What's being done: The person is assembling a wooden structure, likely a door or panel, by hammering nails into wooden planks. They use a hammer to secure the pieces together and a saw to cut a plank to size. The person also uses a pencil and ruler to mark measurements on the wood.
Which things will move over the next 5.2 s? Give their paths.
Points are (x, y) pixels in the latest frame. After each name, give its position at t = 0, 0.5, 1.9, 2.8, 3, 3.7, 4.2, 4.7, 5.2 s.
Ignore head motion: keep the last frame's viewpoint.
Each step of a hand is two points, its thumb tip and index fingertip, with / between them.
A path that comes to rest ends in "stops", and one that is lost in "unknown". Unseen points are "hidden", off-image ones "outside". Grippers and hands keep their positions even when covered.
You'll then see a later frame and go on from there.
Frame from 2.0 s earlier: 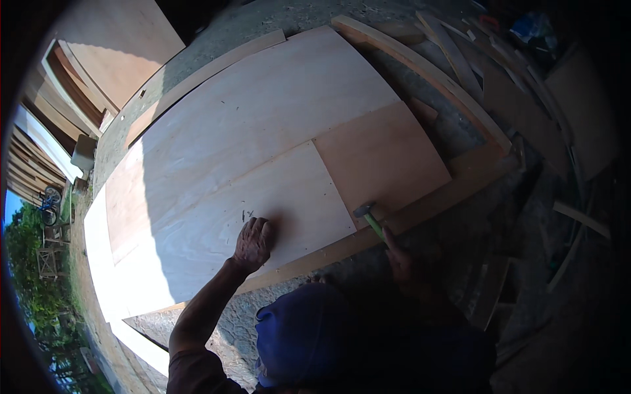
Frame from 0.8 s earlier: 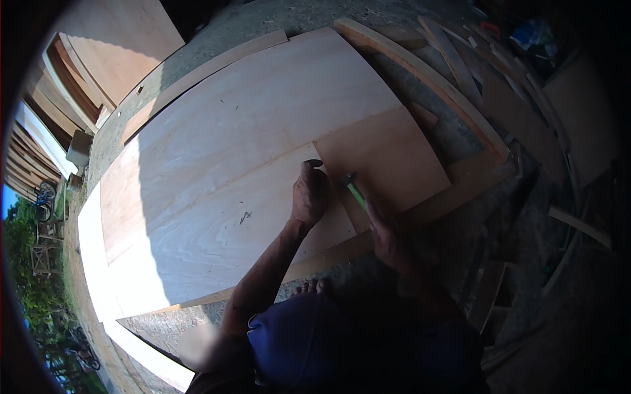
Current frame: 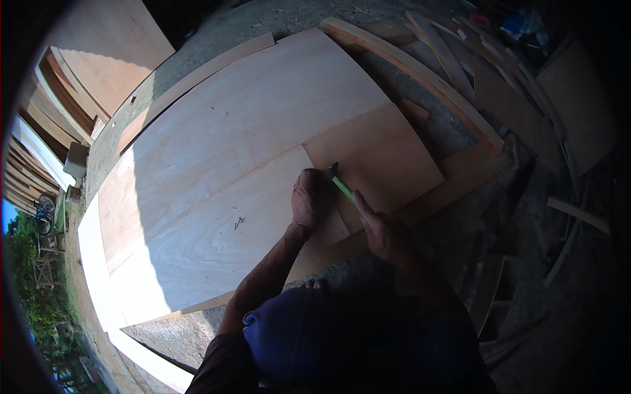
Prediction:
hammer with green handle: (341, 184) (348, 185) (350, 188) (367, 137) (371, 129) (379, 115) (390, 97) (393, 110) (381, 111)
left hand: (325, 182)/(320, 175) (321, 183)/(318, 164) (242, 211)/(236, 208) (325, 124)/(324, 125) (331, 125)/(330, 129) (344, 125)/(341, 120) (342, 128)/(344, 123) (347, 128)/(347, 122) (352, 118)/(349, 114)
right hand: (364, 222)/(360, 190) (360, 223)/(358, 194) (368, 221)/(364, 194) (380, 174)/(382, 143) (391, 170)/(388, 135) (394, 158)/(393, 124) (410, 127)/(404, 106) (417, 145)/(407, 115) (402, 145)/(396, 116)

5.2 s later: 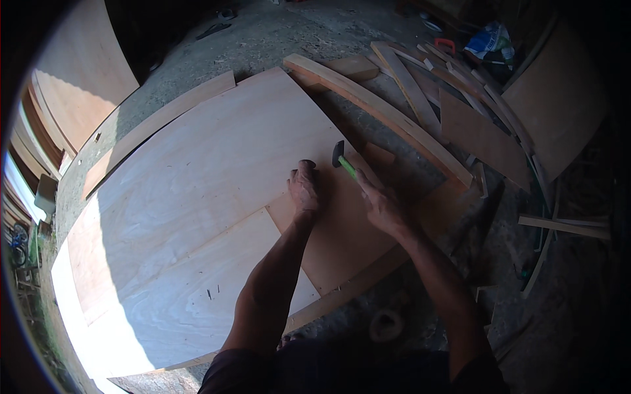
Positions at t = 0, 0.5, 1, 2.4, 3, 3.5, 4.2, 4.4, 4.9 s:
hammer with green handle: (346, 164) (340, 171) (342, 172) (327, 177) (329, 180) (344, 186) (352, 187) (362, 183) (369, 167)
left hand: (316, 171)/(312, 167) (316, 172)/(313, 167) (316, 175)/(312, 167) (314, 176)/(302, 165) (315, 176)/(302, 164) (292, 201)/(289, 190) (218, 288)/(220, 282) (219, 273)/(220, 268) (335, 159)/(335, 158)
right hand: (369, 199)/(362, 168) (363, 209)/(356, 175) (362, 212)/(357, 178) (344, 209)/(340, 179) (349, 209)/(344, 178) (359, 218)/(353, 190) (367, 218)/(364, 193) (370, 213)/(373, 188) (383, 207)/(381, 175)

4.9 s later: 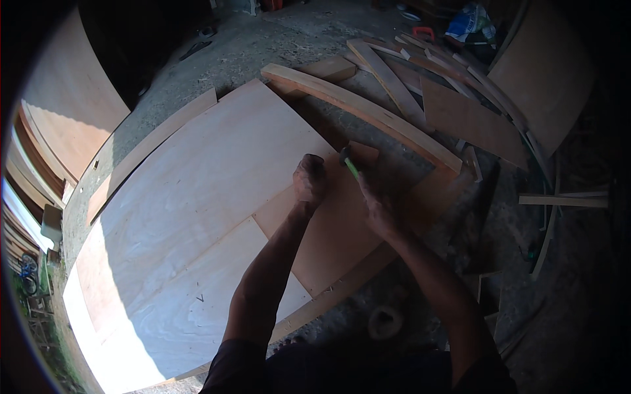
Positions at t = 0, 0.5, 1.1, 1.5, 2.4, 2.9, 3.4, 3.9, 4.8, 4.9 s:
hammer with green handle: (351, 165) (357, 165) (350, 142) (349, 150) (362, 121) (342, 155) (348, 160) (365, 177) (365, 183) (368, 184)
left hand: (317, 163)/(318, 161) (332, 156)/(329, 153) (333, 156)/(327, 153) (324, 155)/(316, 146) (327, 156)/(317, 148) (329, 154)/(315, 146) (329, 159)/(319, 150) (241, 277)/(239, 272) (195, 292)/(196, 292) (198, 290)/(199, 288)
right hand: (370, 204)/(363, 172) (370, 206)/(366, 174) (363, 178)/(361, 153) (365, 182)/(361, 156) (363, 176)/(365, 147) (365, 173)/(360, 149) (373, 201)/(362, 169) (387, 212)/(374, 184) (387, 216)/(377, 188) (390, 217)/(381, 189)

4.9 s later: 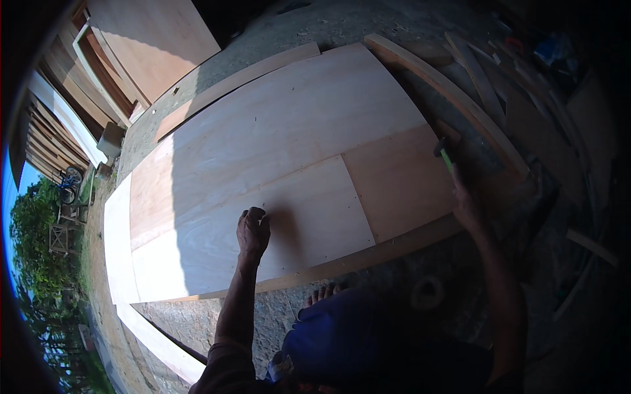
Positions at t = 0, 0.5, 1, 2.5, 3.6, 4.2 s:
hammer with green handle: (446, 159) (471, 170) (436, 224) stops
left hand: (261, 216)/(262, 216) (289, 200)/(293, 196) (407, 216)/(405, 209) (421, 218)/(416, 195) (418, 290)/(424, 282) (417, 289)/(423, 284)
right hand: (458, 195)/(456, 166) (471, 209)/(478, 181) (439, 261)/(448, 235) (446, 259)/(452, 232) (441, 259)/(447, 231) (439, 262)/(446, 238)

